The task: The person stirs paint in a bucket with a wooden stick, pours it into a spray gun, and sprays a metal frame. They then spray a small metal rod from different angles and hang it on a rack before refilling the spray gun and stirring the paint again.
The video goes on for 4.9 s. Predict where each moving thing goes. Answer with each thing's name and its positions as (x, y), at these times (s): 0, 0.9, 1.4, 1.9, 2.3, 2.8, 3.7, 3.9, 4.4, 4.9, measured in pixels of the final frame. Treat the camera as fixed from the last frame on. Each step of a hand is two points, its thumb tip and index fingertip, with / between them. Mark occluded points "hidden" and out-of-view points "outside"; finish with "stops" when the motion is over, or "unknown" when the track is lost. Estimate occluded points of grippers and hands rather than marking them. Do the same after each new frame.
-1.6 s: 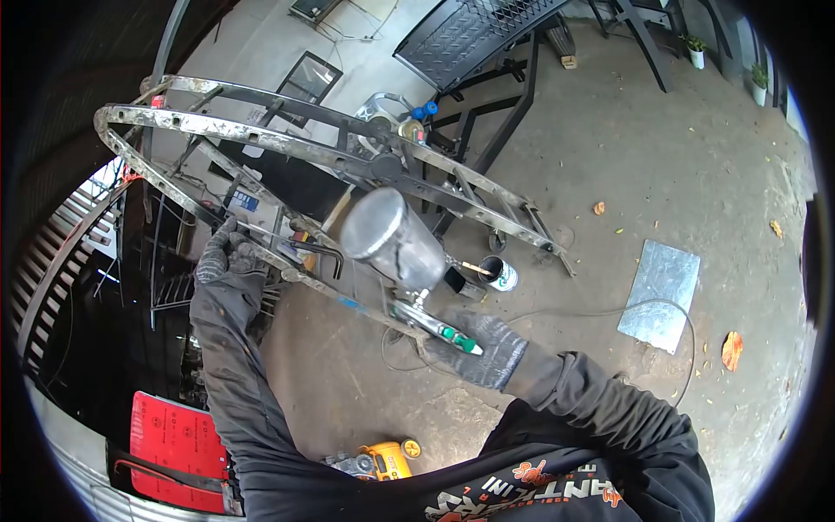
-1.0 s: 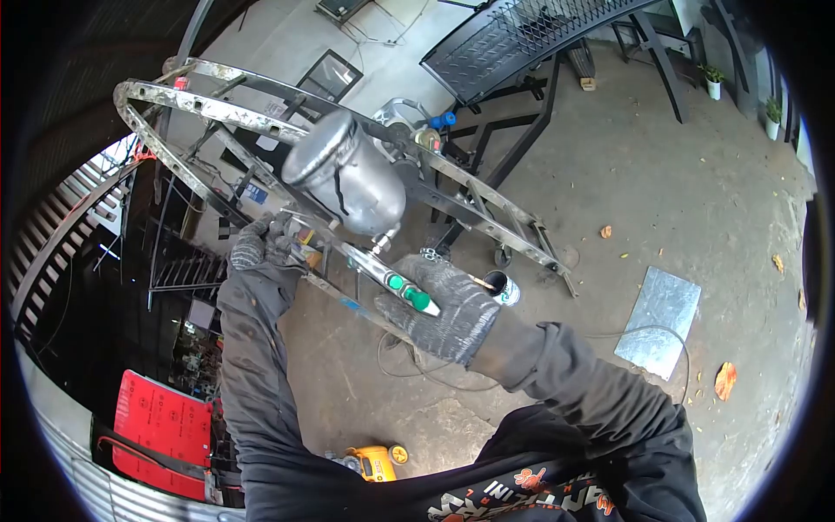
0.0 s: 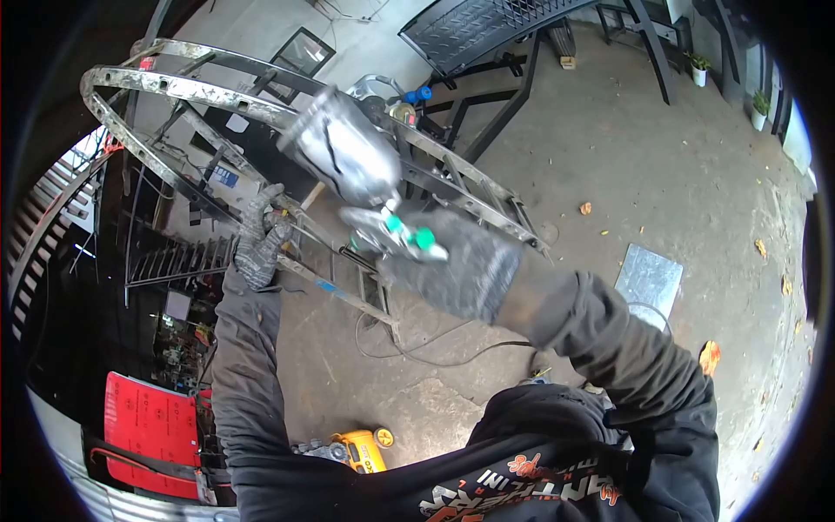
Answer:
metal spray gun with paint cup: (372, 202) (700, 278) (710, 229) (669, 149) (662, 122) (653, 119) (755, 153) (793, 158) hidden hidden
round metal paint cup lid: (305, 120) (726, 220) (743, 191) (698, 117) (681, 100) (676, 94) (785, 149) hidden hidden hidden
small bent metal rod on a wire hook: hidden (468, 226) (550, 74) (547, 35) (544, 39) (544, 51) hidden hidden hidden hidden
black air hose: (476, 355) (562, 312) (554, 263) (625, 183) hidden hidden hidden hidden hidden hidden
left hand: (295, 230)/(286, 194) (455, 204)/(470, 184) (515, 38)/(525, 21) (531, 8)/outside (530, 16)/(539, 2) (532, 29)/(539, 18) (574, 10)/(576, 5) (643, 68)/(647, 62) (763, 148)/(760, 155) unknown
right hand: (415, 269)/(400, 258) (670, 317)/(666, 310) (686, 255)/(688, 245) (648, 166)/(651, 163) (636, 146)/(638, 143) (632, 137)/(636, 135) (732, 145)/(732, 150) (774, 154)/(775, 158) unknown

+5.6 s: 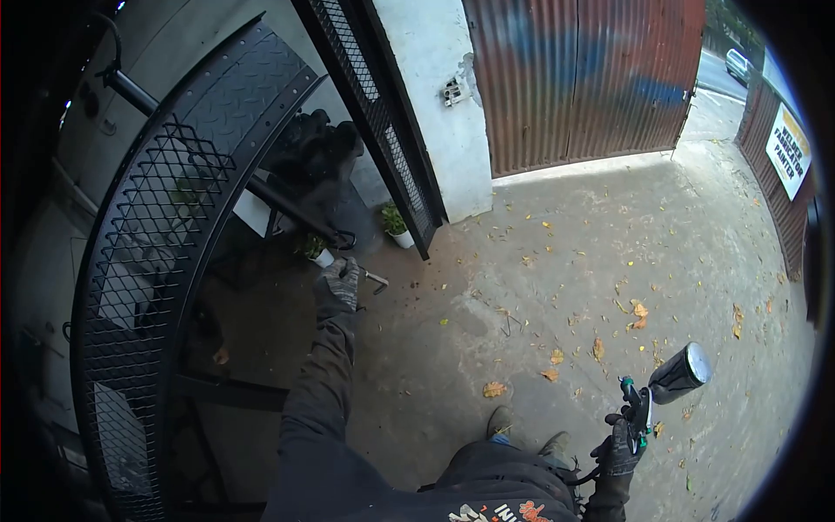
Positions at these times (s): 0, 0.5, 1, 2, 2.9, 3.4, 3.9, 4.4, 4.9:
metal spray gun with paint cup: (652, 397) (721, 356) (774, 358) (748, 361) (717, 365) (758, 364) (758, 370) (771, 368) (749, 358)
round metal paint cup lid: (698, 363) (768, 317) hidden (776, 287) (736, 296) (798, 290) (793, 311) hidden (780, 280)
small bent metal rod on a wire hook: (370, 277) (418, 298) (643, 247) (676, 262) (666, 224) (671, 237) (702, 260) (692, 325) (683, 319)
black air hose: (581, 480) (634, 460) (707, 479) (699, 484) hidden hidden (716, 480) (738, 465) hidden
left hand: (350, 261)/(348, 264) (400, 238)/(400, 245) (642, 184)/(638, 183) (684, 214)/(682, 205) (654, 185)/(670, 155) (657, 193)/(684, 169) (708, 207)/(706, 197) (693, 279)/(710, 280) (664, 289)/(683, 303)
right hand: (623, 420)/(629, 408) (696, 388)/(707, 359) (745, 403)/(748, 384) (725, 400)/(728, 390) (695, 418)/(702, 405) (733, 414)/(742, 395) (739, 411)/(737, 395) (758, 405)/(748, 396) (737, 412)/(732, 395)

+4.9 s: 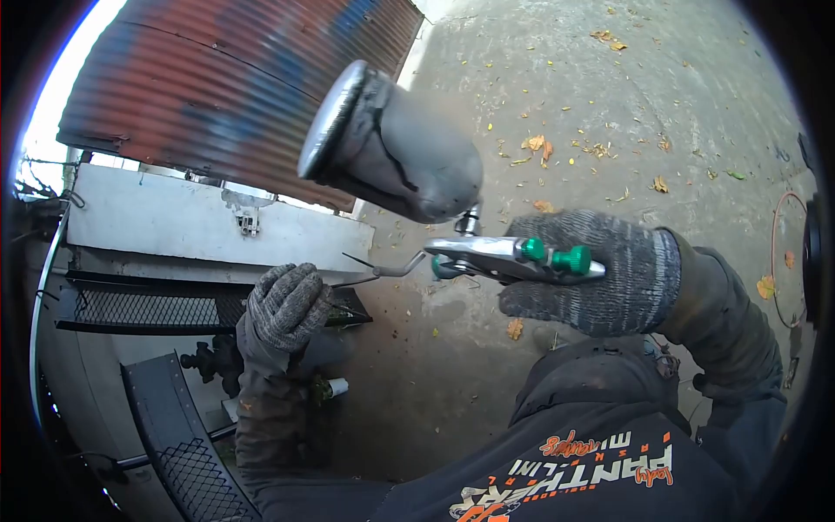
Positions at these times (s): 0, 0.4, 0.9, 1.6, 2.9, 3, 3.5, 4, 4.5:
metal spray gun with paint cup: (450, 222) (489, 206) (505, 246) (473, 281) (563, 157) (556, 166) (543, 199) (522, 214) (548, 111)
round metal paint cup lid: (333, 120) (386, 71) (423, 163) (366, 209) (531, 40) (506, 40) (471, 71) (408, 76) outside
small bent metal rod on a wire hook: (380, 271) (374, 273) (366, 275) (317, 284) (274, 219) (275, 214) (272, 216) (295, 219) (308, 207)
left hand: (315, 304)/(328, 297) (305, 309)/(316, 299) (285, 292)/(291, 284) (288, 298)/(289, 288) (170, 198)/(168, 194) (171, 194)/(168, 190) (174, 197)/(173, 193) (194, 196)/(194, 195) (205, 184)/(206, 184)
right hand: (510, 308)/(508, 268) (536, 306)/(529, 267) (540, 318)/(543, 291) (525, 354)/(520, 319) (589, 241)/(582, 213) (588, 260)/(580, 226) (595, 304)/(582, 253) (576, 326)/(563, 269) (572, 245)/(562, 190)

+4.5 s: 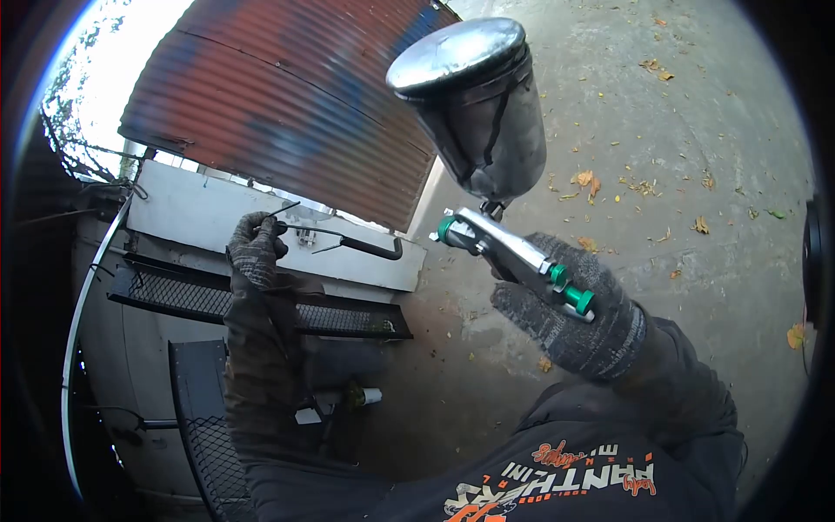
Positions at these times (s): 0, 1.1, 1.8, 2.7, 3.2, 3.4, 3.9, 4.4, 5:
metal spray gun with paint cup: (493, 202) (486, 85) (501, 110) (405, 157) (568, 230) (618, 207) (645, 192) (594, 265) (587, 307)
round metal paint cup lid: (455, 55) outside outside (298, 33) (536, 159) (597, 129) (623, 79) (590, 163) (543, 252)
small bent metal rod on a wire hook: (350, 241) (235, 106) (247, 124) (352, 166) (370, 178) (394, 200) (479, 282) (491, 336) (472, 327)
black air hose: hidden (668, 302) (673, 334) (566, 380) (621, 345) (639, 332) (665, 310) hidden hidden
left hand: (268, 216)/(269, 216) (164, 128)/(166, 131) (172, 143)/(175, 148) (262, 156)/(268, 158) (282, 154)/(287, 154) (319, 180)/(319, 167) (386, 311)/(406, 299) (407, 372)/(416, 365) (387, 357)/(393, 356)
right hand: (497, 305)/(499, 263) (525, 203)/(525, 162) (538, 224)/(535, 183) (441, 264)/(451, 228) (571, 283)/(576, 273) (617, 262)/(616, 245) (672, 246)/(660, 234) (643, 352)/(622, 290) (622, 361)/(617, 339)

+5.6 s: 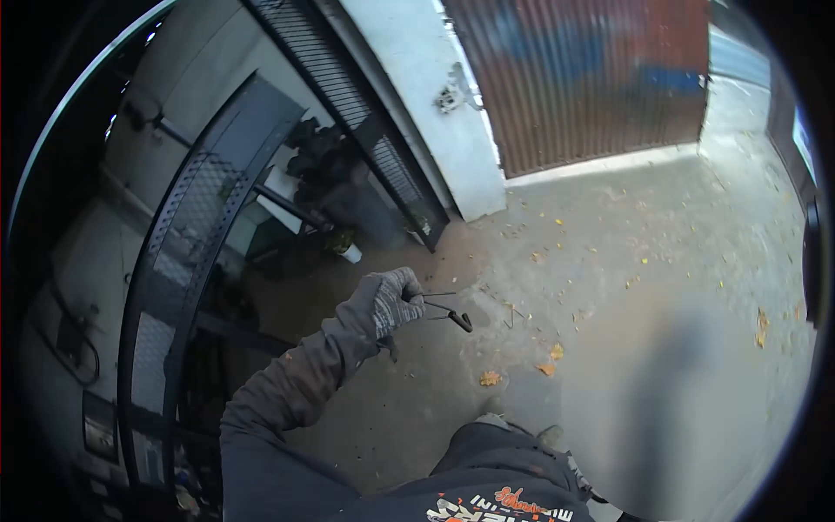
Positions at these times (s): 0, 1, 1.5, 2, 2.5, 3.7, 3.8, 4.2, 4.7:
metal spray gun with paint cup: (659, 411) hidden hidden hidden (602, 440) hidden hidden hidden hidden
small bent metal rod on a wire hook: (453, 315) (388, 344) (417, 353) (416, 364) hidden hidden hidden hidden hidden
left hand: (421, 309)/(416, 301) (357, 317)/(356, 321) (388, 323)/(385, 328) (383, 391)/(378, 389) outside unknown
right hand: (643, 415)/(644, 404) (640, 394)/(636, 372) (636, 391)/(632, 367) (639, 426)/(628, 385) (644, 450)/(616, 453) unknown

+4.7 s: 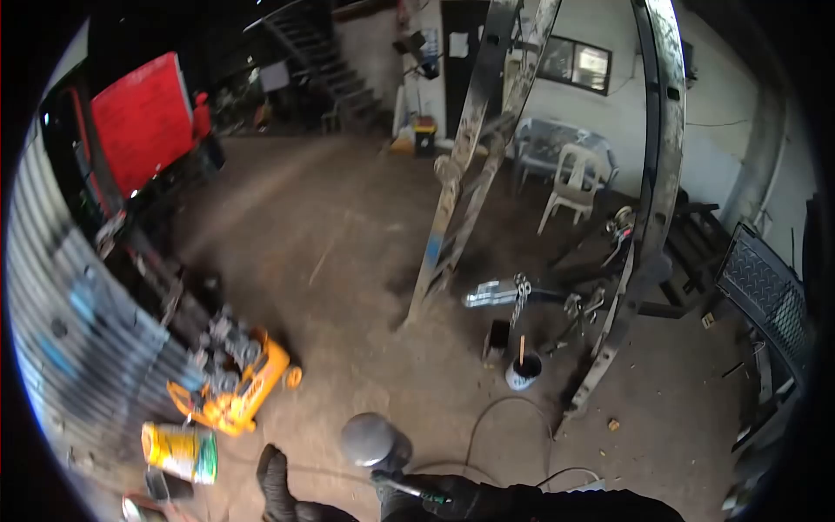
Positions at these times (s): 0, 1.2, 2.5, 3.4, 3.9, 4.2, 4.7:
metal spray gun with paint cup: (389, 467) (406, 145) (358, 123) (362, 130) (359, 130) (359, 138) (341, 132)
round metal paint cup lid: (368, 438) (427, 134) (360, 113) (366, 123) (364, 125) (361, 133) (338, 124)
second metal rod on a wire hook: hidden (396, 73) (408, 95) (399, 83) (424, 59) (394, 77) (378, 104)
black air hose: (502, 402) (412, 150) (351, 129) (348, 135) (345, 134) (352, 138) (344, 134)
left hand: (329, 496)/(290, 465) (370, 79)/(371, 84) (408, 80)/(410, 82) (395, 73)/(396, 72) (411, 60)/(412, 60) (390, 69)/(392, 71) (377, 92)/(383, 96)
right hand: (416, 494)/(402, 474) (389, 150)/(394, 149) (354, 127)/(363, 125) (351, 131)/(361, 133) (348, 134)/(358, 131) (348, 139)/(357, 140) (330, 136)/(342, 131)

